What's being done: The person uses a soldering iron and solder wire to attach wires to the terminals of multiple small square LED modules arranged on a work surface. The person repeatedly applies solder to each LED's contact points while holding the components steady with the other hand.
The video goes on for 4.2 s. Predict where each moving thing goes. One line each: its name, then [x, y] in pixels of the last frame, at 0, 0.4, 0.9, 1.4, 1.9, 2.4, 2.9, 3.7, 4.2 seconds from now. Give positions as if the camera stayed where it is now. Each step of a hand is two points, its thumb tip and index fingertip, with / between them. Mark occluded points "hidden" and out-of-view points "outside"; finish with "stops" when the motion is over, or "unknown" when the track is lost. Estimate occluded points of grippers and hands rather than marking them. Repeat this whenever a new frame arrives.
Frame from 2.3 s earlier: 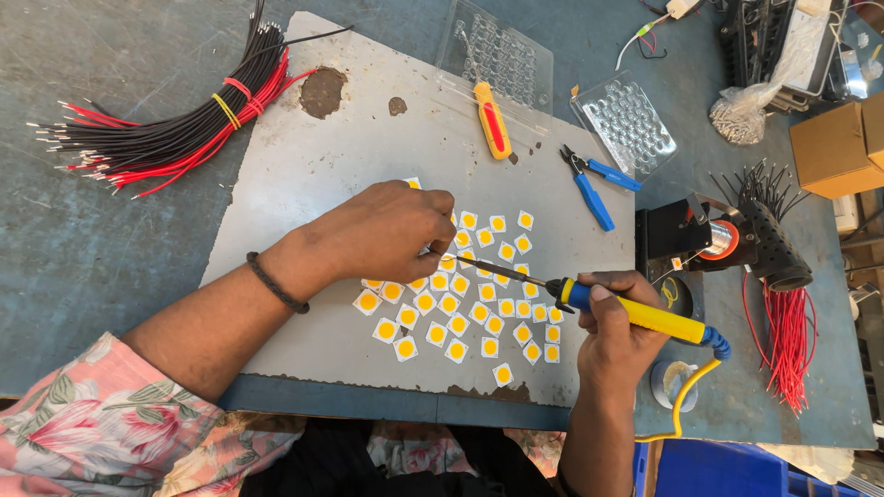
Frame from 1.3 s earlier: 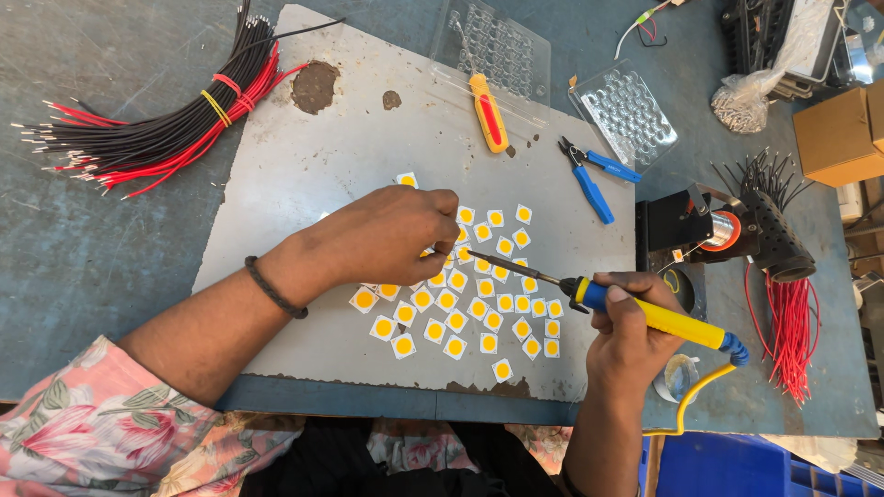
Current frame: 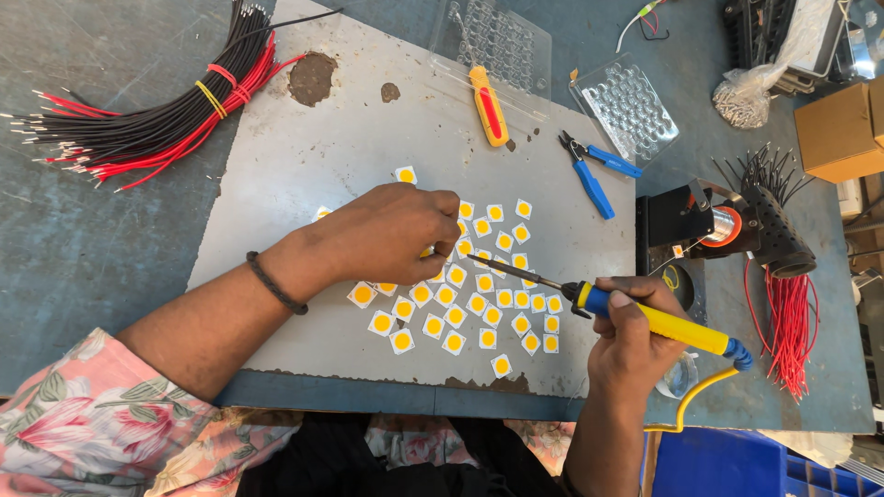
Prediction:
yellow and blue soldering iron: [633, 311] [623, 314] [625, 312] [624, 304] [631, 315] [622, 332] [618, 331] [617, 313] [594, 296]
short piece of solder wire: [457, 250] [447, 262] [450, 258] [443, 224] [445, 257] [447, 288] [447, 290] [436, 280] [430, 263]
left hand: [436, 260]/[430, 259] [430, 264]/[423, 262] [436, 261]/[431, 259] [429, 223]/[425, 218] [438, 283]/[434, 273] [436, 305]/[426, 304] [436, 309]/[426, 306] [422, 289]/[418, 282] [416, 285]/[412, 277]
right hand: [621, 299]/[616, 289] [611, 301]/[605, 291] [612, 299]/[607, 289] [613, 293]/[609, 284] [627, 304]/[625, 293] [616, 320]/[612, 308] [612, 321]/[606, 311] [609, 301]/[607, 290] [585, 285]/[584, 276]

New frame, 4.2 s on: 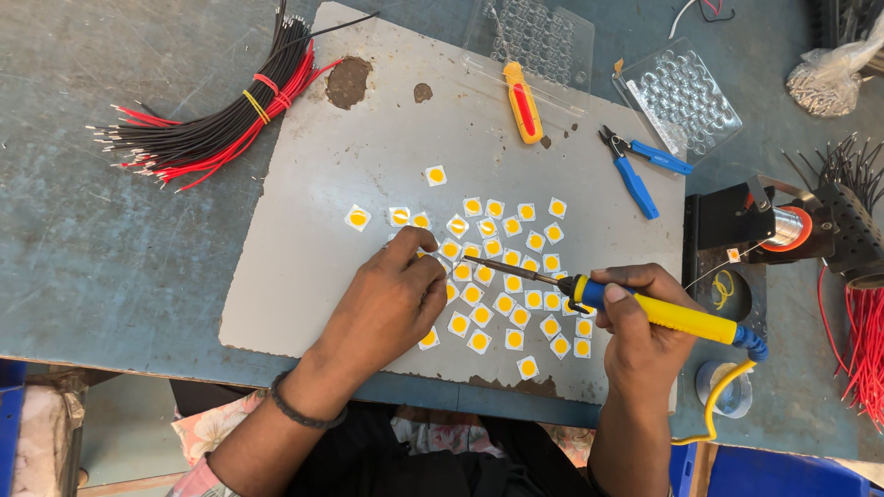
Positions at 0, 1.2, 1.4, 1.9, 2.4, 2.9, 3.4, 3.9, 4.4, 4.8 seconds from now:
yellow and blue soldering iron: [626, 302] [619, 289] [625, 283] [620, 276] [637, 272] [603, 244] [600, 246] [600, 245] [613, 232] [586, 212]
short piece of solder wire: [454, 264] [452, 256] [449, 244] [452, 241] [435, 210] [443, 217] [442, 218] [437, 205] [409, 193] [428, 193]
square white and yellow LED module: [435, 175] [435, 175] [435, 175] [435, 175] [435, 175] [435, 175] [435, 175] [434, 173] [434, 197] [434, 197]
left hand: [441, 285]/[437, 277] [441, 270]/[437, 264] [437, 263]/[433, 253] [441, 257]/[436, 254] [422, 225]/[415, 222] [428, 227]/[426, 219] [428, 227]/[426, 222] [422, 206]/[423, 196] [414, 197]/[406, 194] [416, 203]/[413, 197]
right hand: [616, 290]/[616, 280] [607, 274]/[601, 266] [612, 269]/[606, 262] [601, 261]/[598, 256] [619, 257]/[614, 249] [587, 230]/[582, 222] [585, 233]/[577, 224] [588, 233]/[581, 223] [597, 216]/[589, 207] [566, 197]/[561, 191]

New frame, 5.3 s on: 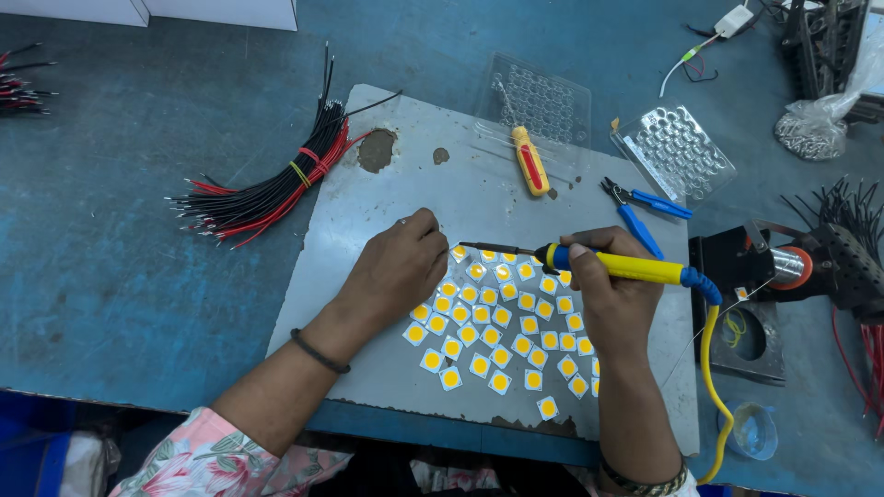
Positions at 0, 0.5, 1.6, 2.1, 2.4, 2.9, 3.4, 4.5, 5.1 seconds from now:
yellow and blue soldering iron: [599, 262] [621, 266] [599, 280] [607, 280] [599, 282] [593, 282] [589, 281] [644, 293] [633, 298]
short piece of solder wire: [453, 248] [444, 249] [449, 264] [429, 254] [440, 264] [439, 260] [440, 261] [438, 312] [446, 312]
left hand: [445, 256]/[437, 255] [433, 252]/[434, 245] [441, 271]/[437, 264] [411, 260]/[419, 239] [425, 272]/[417, 268] [427, 266]/[417, 264] [427, 263]/[417, 263] [422, 321]/[419, 309] [379, 353]/[384, 319]
right hand: [575, 248]/[570, 243] [601, 250]/[594, 245] [582, 267]/[574, 262] [589, 268]/[582, 261] [582, 272]/[576, 264] [575, 271]/[567, 265] [573, 270]/[567, 265] [625, 281]/[613, 275] [611, 285]/[601, 279]

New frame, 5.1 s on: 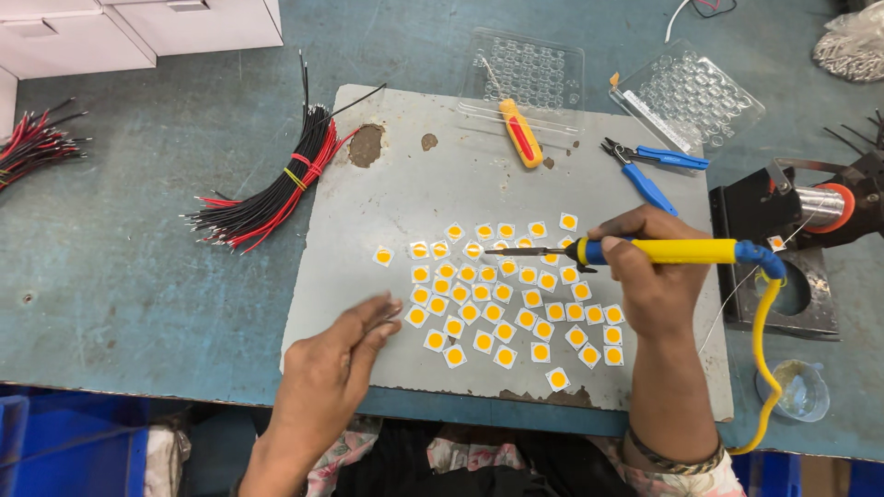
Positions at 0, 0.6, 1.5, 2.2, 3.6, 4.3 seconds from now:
yellow and blue soldering iron: [635, 251] [618, 263] [598, 265] [596, 263] [627, 265] [642, 266]
short piece of solder wire: [444, 286] [453, 285] [450, 284] [448, 283] [465, 299] [479, 307]
left hand: [382, 329]/[384, 298] [440, 300]/[434, 294] [436, 299]/[432, 295] [437, 295]/[431, 290] [451, 307]/[445, 303] [468, 317]/[460, 313]
right hand: [611, 241]/[601, 236] [595, 258]/[586, 250] [573, 262]/[565, 255] [572, 259]/[565, 253] [602, 262]/[592, 258] [618, 265]/[606, 262]

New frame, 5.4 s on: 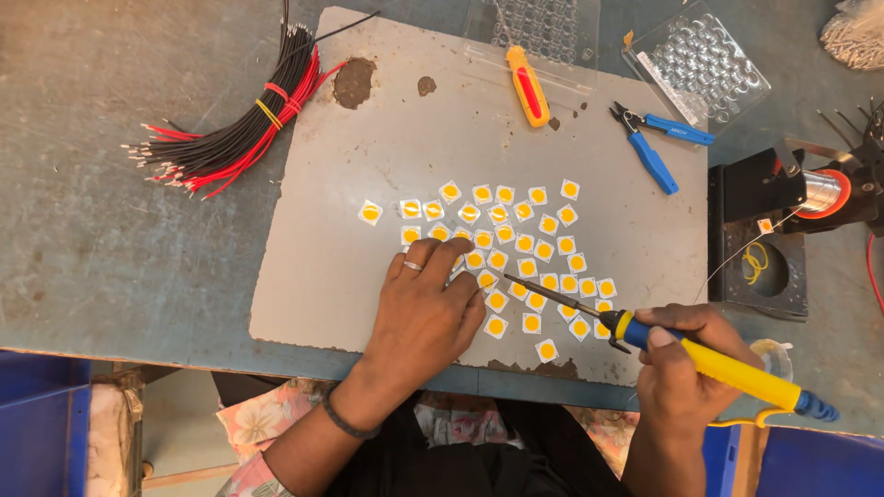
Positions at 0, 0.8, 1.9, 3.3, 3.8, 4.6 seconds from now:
yellow and blue soldering iron: [684, 352] [675, 347] [671, 344] [675, 364] [679, 364] [661, 369]
short piece of solder wire: [490, 283] [488, 283] [472, 288] [485, 306] [485, 304] [471, 337]
left hand: [476, 296]/[467, 290] [477, 292]/[468, 287] [462, 299]/[453, 294] [476, 315]/[468, 310] [472, 310]/[466, 303] [464, 347]/[455, 345]
right hand: [663, 332]/[655, 323] [655, 330]/[649, 322] [647, 325]/[643, 314] [650, 346]/[644, 334] [654, 345]/[650, 331] [634, 348]/[630, 335]

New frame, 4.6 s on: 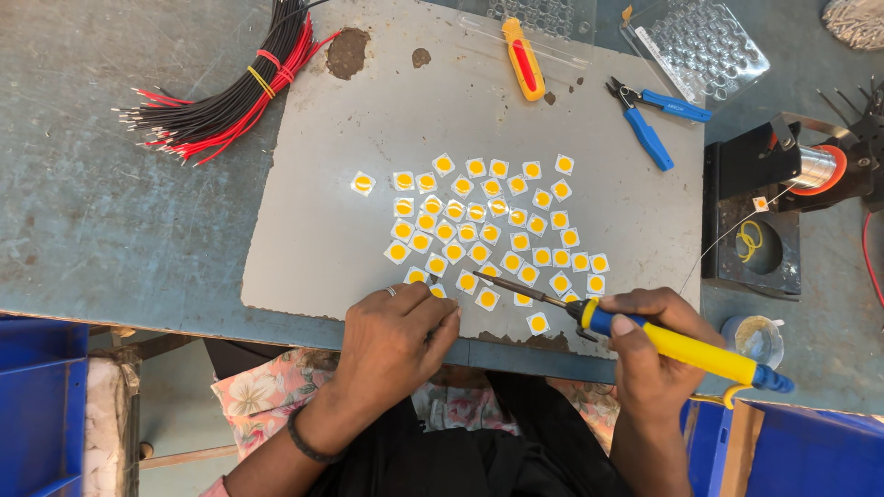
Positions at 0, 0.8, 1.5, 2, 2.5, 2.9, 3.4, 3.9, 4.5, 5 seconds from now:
yellow and blue soldering iron: [646, 335] [670, 346] [653, 346] [687, 356] [679, 361] [689, 362] [666, 362] [658, 357] [652, 327] [627, 307]
short piece of solder wire: [460, 305] [469, 298] [466, 297] [492, 304] [494, 302] [489, 312] [478, 307] [476, 301] [457, 273] [450, 264]
left hand: [453, 315]/[444, 313] [457, 314]/[454, 305] [459, 317]/[454, 310] [483, 324]/[480, 315] [488, 320]/[485, 314] [479, 328]/[477, 318] [469, 329]/[470, 315] [469, 323]/[471, 309] [447, 289]/[447, 278] [445, 283]/[444, 277]
right hand: [621, 315]/[617, 303] [649, 332]/[641, 320] [626, 334]/[620, 320] [668, 341]/[660, 329] [657, 345]/[652, 333] [668, 348]/[659, 334] [641, 354]/[633, 337] [634, 341]/[627, 329] [630, 312]/[624, 303] [600, 291]/[598, 278]

